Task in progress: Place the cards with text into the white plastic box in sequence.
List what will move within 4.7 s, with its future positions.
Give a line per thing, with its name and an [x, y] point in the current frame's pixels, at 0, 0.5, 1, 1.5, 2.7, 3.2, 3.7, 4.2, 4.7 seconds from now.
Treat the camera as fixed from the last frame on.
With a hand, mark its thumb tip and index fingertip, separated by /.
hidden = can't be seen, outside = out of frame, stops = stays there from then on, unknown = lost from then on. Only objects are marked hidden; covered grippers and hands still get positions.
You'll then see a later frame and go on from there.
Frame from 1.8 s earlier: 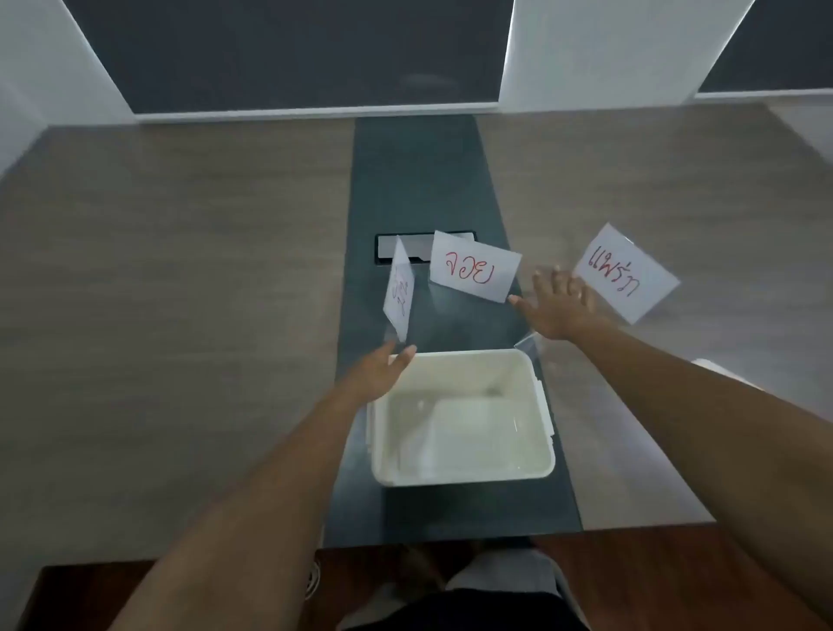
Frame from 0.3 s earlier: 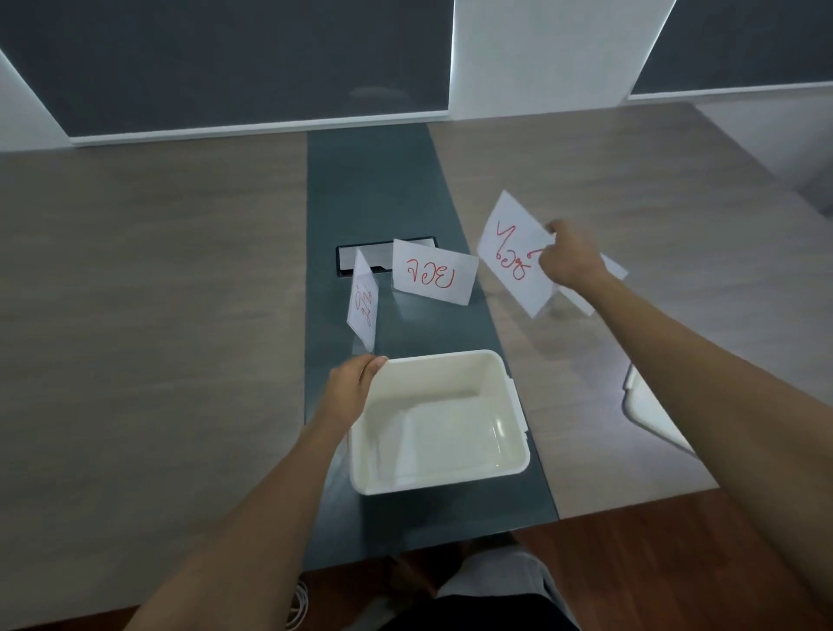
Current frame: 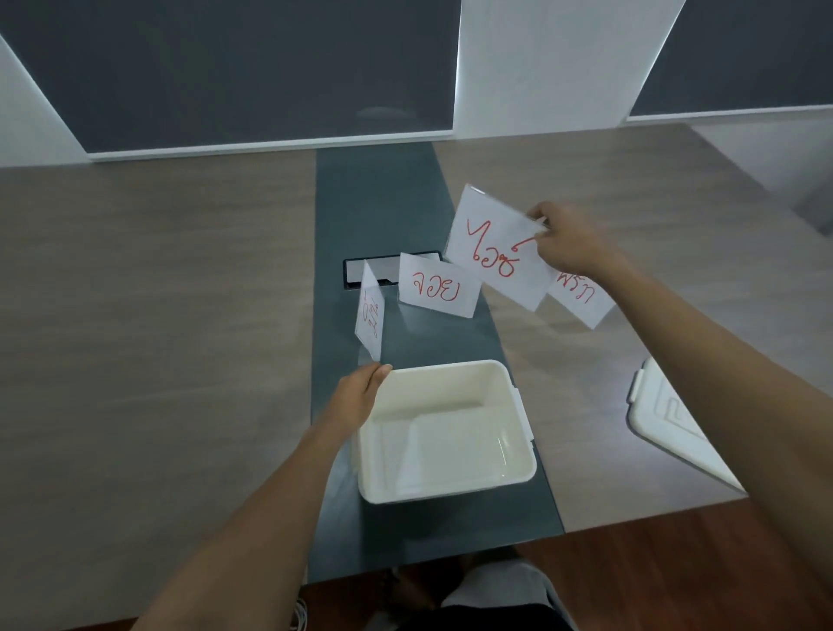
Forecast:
white card reading ไอซ์: [498, 247] [463, 325] [446, 403] [444, 443] stops
white card reading มิน: [370, 312] [370, 312] [370, 312] [370, 312] [370, 312] [370, 312] [380, 313] [403, 243] [426, 267]
left hand: [385, 365]/[380, 388] [384, 363]/[377, 389] [385, 368]/[392, 379] [383, 365]/[388, 384] [365, 350]/[368, 376] [363, 369]/[373, 385] stops
right hand: [542, 238]/[529, 222] [502, 297]/[480, 293] [471, 369]/[454, 369] [475, 413]/[456, 411] [450, 293]/[449, 297] [350, 289]/[357, 271] [384, 315]/[373, 297] [414, 218]/[423, 237] [441, 247]/[448, 247]

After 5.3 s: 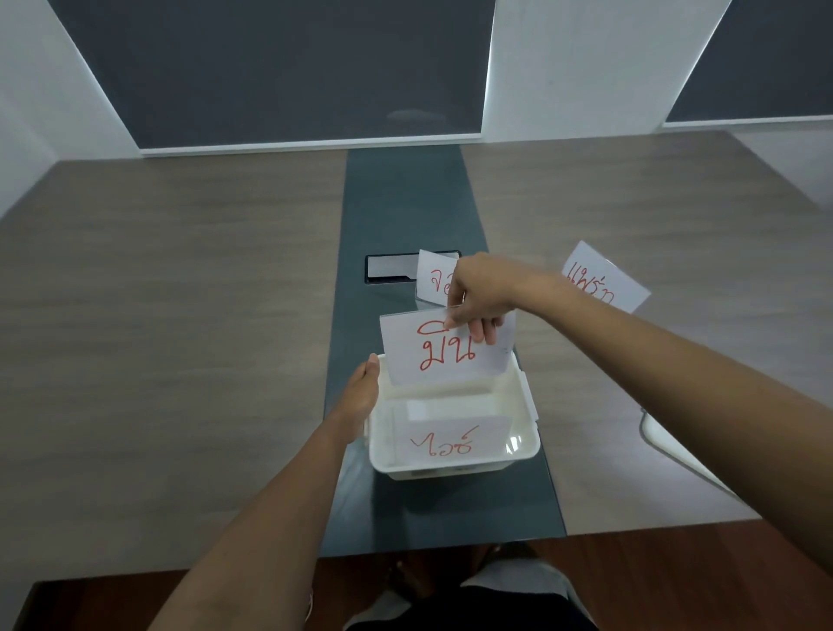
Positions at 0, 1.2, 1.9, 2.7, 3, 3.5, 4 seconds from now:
white card reading มิน: [446, 346] [444, 413] [447, 396] stops
white card reading จอย: [439, 280] [439, 280] [439, 280] [439, 280] [455, 283] [448, 227] [446, 300]
white plastic box: [453, 414] [453, 410] [454, 410] [448, 376] stops
left hand: [375, 354]/[386, 362] [373, 354]/[387, 364] [375, 352]/[392, 365] [377, 326]/[389, 343] [378, 325]/[391, 343] [380, 324]/[393, 340] [377, 321]/[392, 330]
right hand: [449, 321]/[462, 330] [448, 405]/[448, 406] [446, 345]/[446, 354] [486, 263]/[490, 256] [484, 286]/[484, 280] [491, 224]/[489, 218] [488, 286]/[488, 285]

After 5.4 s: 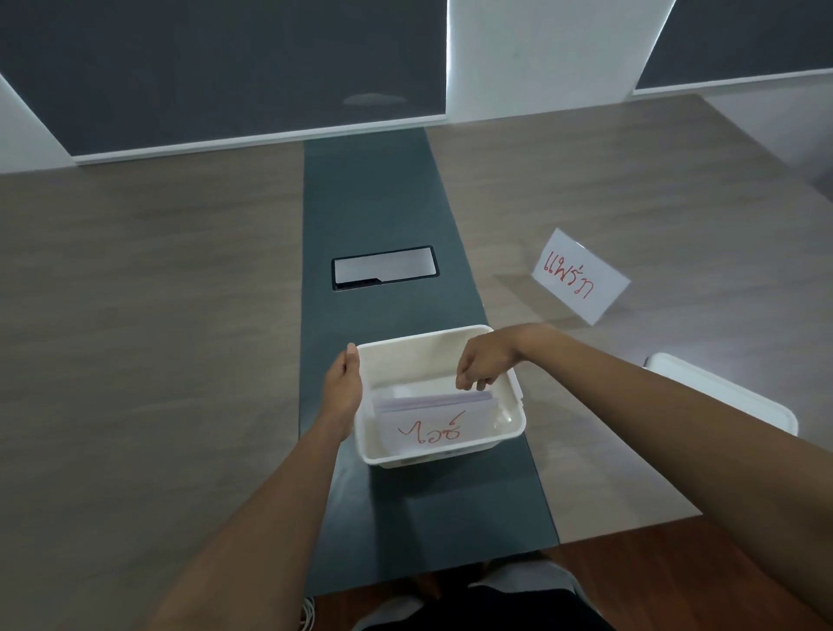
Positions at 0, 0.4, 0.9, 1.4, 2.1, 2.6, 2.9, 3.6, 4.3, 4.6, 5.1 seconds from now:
white card reading แพร์วา: [579, 276] [579, 276] [581, 271] [575, 269] [517, 220] [495, 308] [488, 343] [479, 374] stops
white plastic box: [439, 396] [473, 384] [483, 378] stops
left hand: [353, 346]/[373, 366] [397, 327]/[409, 343] [409, 323]/[422, 339] [410, 323]/[424, 333] [411, 325]/[421, 331] [409, 321]/[421, 331] [407, 322]/[422, 336] [407, 323]/[419, 333] [407, 322]/[411, 333] [407, 324]/[412, 334] [395, 328]/[410, 347]
right hand: [463, 378]/[459, 387] [511, 298]/[506, 311] [587, 265]/[596, 244] [598, 276]/[600, 265] [562, 211]/[548, 197] [531, 285]/[517, 279] [520, 318]/[507, 313] [509, 362]/[494, 371] [509, 351]/[503, 360] [519, 332]/[504, 338] [560, 323]/[544, 322]

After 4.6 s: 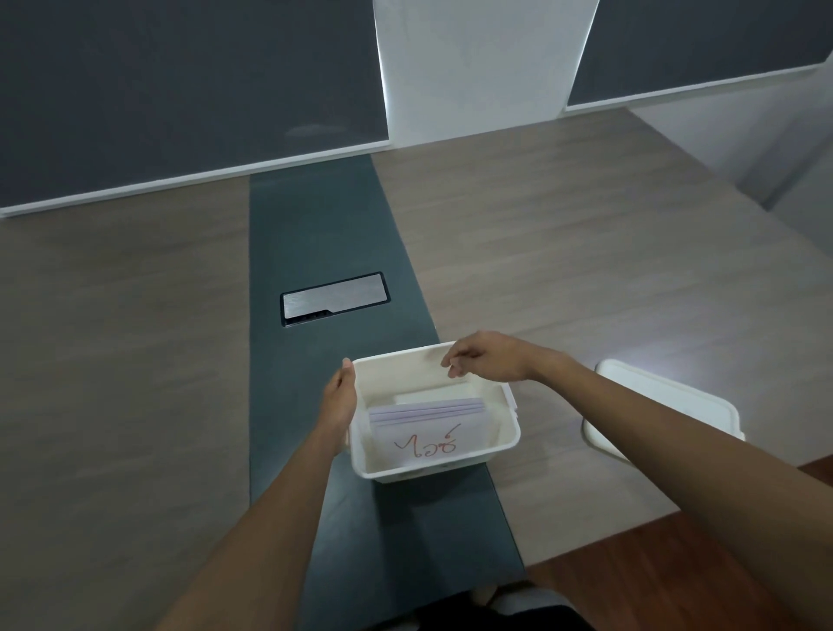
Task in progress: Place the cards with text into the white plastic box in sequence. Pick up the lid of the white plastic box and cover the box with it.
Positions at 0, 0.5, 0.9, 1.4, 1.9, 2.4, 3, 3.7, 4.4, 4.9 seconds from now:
white plastic box lid: [668, 409] [668, 409] [668, 409] [668, 409] [684, 432] [650, 427] [648, 427] [664, 422] [661, 415] [684, 344]
left hand: [349, 360]/[358, 369] [336, 367]/[357, 383] [313, 393]/[334, 402] [330, 386]/[360, 394] [342, 396]/[357, 398] [340, 393]/[355, 398] [349, 354]/[349, 370] [569, 333]/[575, 348] [548, 391]/[557, 399] [556, 321]/[553, 311]
right hand: [459, 359]/[447, 366] [497, 348]/[483, 347] [528, 373]/[515, 368] [607, 421]/[621, 401] [590, 438]/[603, 405] [604, 412]/[616, 393] [653, 421]/[687, 415] [671, 402]/[698, 409] [689, 436]/[676, 436] [709, 349]/[703, 350]

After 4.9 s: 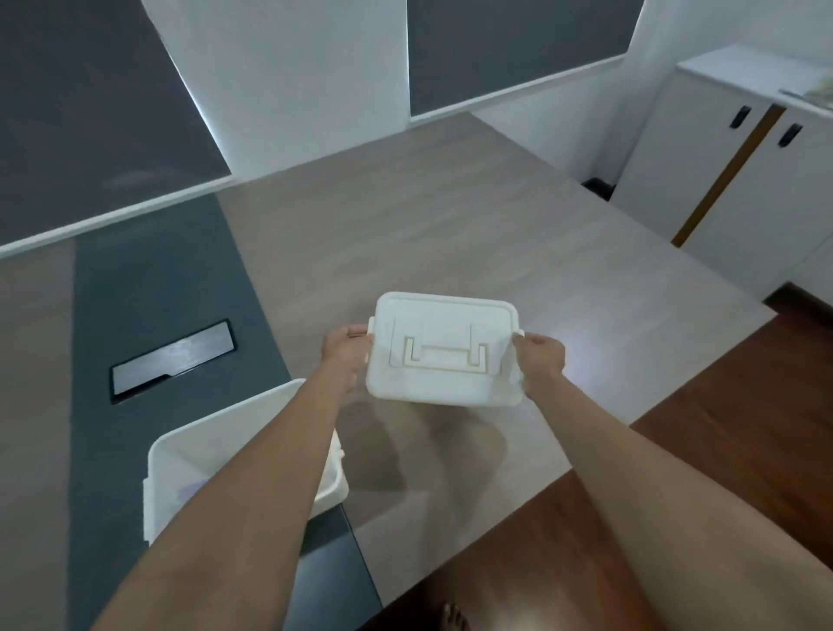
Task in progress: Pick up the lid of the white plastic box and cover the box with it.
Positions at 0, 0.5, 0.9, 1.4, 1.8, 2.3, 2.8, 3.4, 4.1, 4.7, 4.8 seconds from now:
white plastic box lid: [445, 350] [273, 314] [214, 417] [237, 461] [238, 463] [237, 463] [239, 469] [233, 467] stops
left hand: [372, 340]/[372, 329] [173, 334]/[173, 325] [112, 460]/[113, 448] [138, 490]/[139, 475] [140, 502]/[140, 488] [142, 499]/[139, 493] [148, 514]/[149, 496] [133, 498]/[130, 493] [136, 486]/[170, 490] [135, 482]/[163, 487] [136, 483]/[147, 480]
right hand: [515, 336]/[514, 336] [364, 279]/[366, 280] [308, 366]/[307, 367] [332, 409]/[326, 406] [324, 405]/[322, 397] [323, 395]/[323, 394] [320, 396]/[314, 406] [313, 392]/[316, 396] [299, 387]/[312, 413] [298, 386]/[311, 407] [298, 385]/[310, 400]

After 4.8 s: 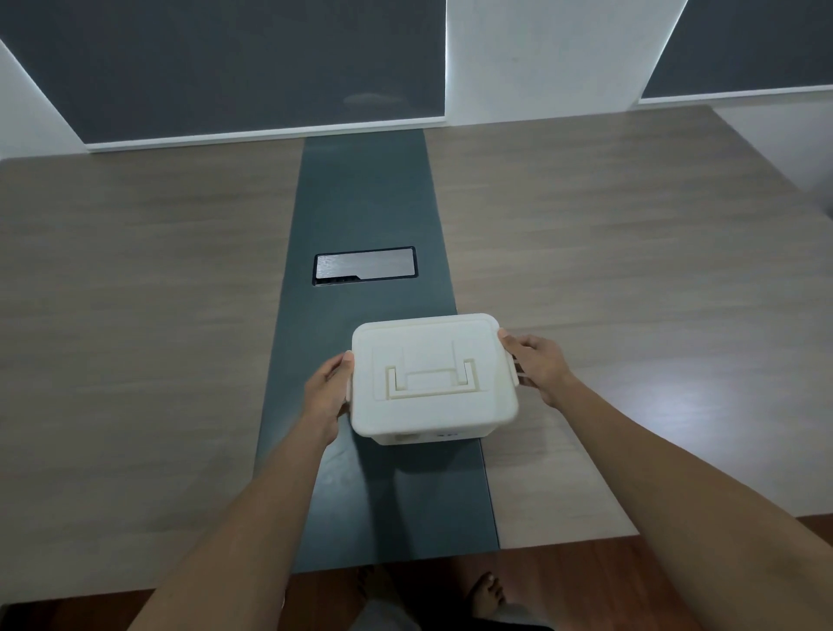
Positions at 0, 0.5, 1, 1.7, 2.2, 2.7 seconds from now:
left hand: [352, 357]/[354, 359] [359, 349]/[356, 346] [365, 339]/[359, 352] [364, 340]/[350, 373] [362, 364]/[353, 375] [352, 363]/[358, 370]
right hand: [501, 332]/[501, 349] [493, 330]/[495, 333] [490, 330]/[497, 336] [488, 331]/[498, 363] [492, 343]/[501, 355] [503, 347]/[502, 352]

